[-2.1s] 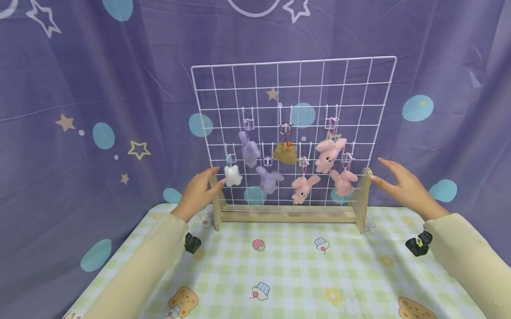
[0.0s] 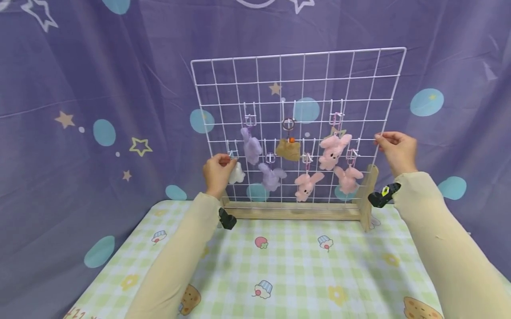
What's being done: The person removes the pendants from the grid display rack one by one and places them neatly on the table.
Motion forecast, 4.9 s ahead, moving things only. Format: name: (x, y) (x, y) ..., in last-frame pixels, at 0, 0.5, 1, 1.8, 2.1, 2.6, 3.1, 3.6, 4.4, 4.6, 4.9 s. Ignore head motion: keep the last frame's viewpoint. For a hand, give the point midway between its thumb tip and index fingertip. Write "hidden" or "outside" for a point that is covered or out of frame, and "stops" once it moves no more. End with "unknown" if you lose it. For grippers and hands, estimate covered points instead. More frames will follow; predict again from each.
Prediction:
white plush bear pendant: (237, 174) (238, 171) (235, 173) (231, 173) (226, 177) (221, 191) (216, 207) (213, 225) (210, 244) stops
left hand: (225, 158) (226, 156) (223, 155) (218, 155) (213, 159) (210, 174) (206, 191) (203, 209) (199, 228) (201, 229) (205, 227)

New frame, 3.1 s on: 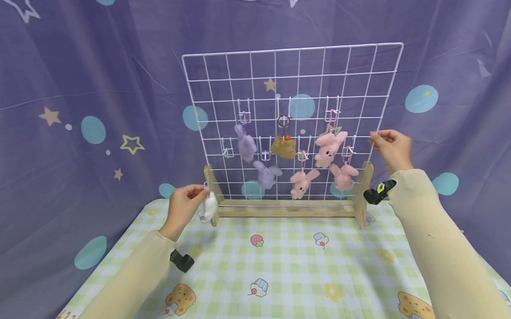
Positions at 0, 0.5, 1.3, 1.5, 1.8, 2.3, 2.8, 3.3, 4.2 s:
white plush bear pendant: (210, 206) (207, 225) (204, 244) (205, 244) (207, 244) (213, 239) (215, 236) (216, 236) (219, 234)
left hand: (199, 190) (196, 209) (193, 228) (195, 229) (199, 226) (203, 222) (202, 220) (203, 224) (209, 210)

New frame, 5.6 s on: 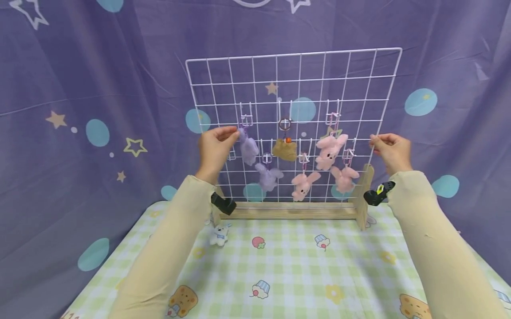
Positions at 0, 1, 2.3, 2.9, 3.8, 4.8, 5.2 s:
purple plush bunny pendant: (249, 149) (249, 149) (244, 147) (240, 152) (237, 186) (241, 240) (239, 245)
left hand: (230, 130) (238, 125) (232, 121) (227, 128) (225, 164) (232, 220) (232, 225)

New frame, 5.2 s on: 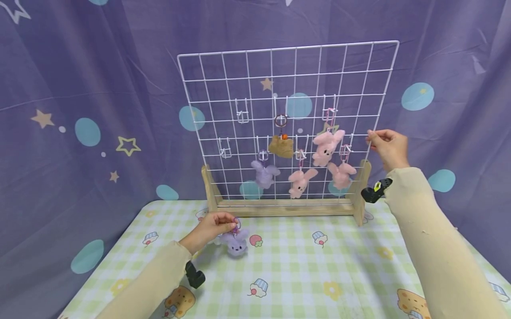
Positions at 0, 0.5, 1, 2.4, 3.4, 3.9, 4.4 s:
purple plush bunny pendant: (236, 244) (237, 239) (237, 237) (239, 234) stops
left hand: (228, 224) (231, 219) (232, 216) (233, 214) (242, 178) (247, 158) (249, 153)

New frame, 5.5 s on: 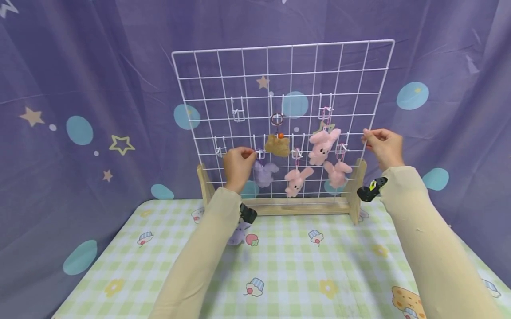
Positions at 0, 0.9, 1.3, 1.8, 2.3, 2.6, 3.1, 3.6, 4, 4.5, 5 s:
purple plush bunny pendant: (263, 174) (262, 179) (264, 182) (271, 190) (276, 196) (277, 203) (278, 210) (272, 216) (266, 216) (264, 224) (269, 232)
left hand: (246, 152) (244, 153) (245, 155) (253, 164) (256, 172) (260, 176) (265, 187) (259, 194) (252, 196) (248, 202) (254, 209)

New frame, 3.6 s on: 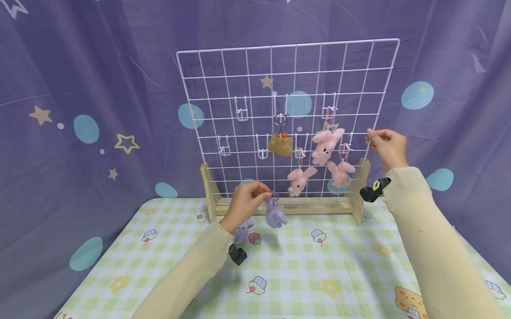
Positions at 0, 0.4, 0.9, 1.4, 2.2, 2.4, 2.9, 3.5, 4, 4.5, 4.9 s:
purple plush bunny pendant: (275, 215) (269, 215) (267, 223) (271, 231) (262, 232) (264, 232) (264, 231) stops
left hand: (262, 193) (255, 195) (251, 201) (257, 208) (249, 210) (248, 209) (252, 207) (255, 210) (254, 209) (262, 188) (261, 164)

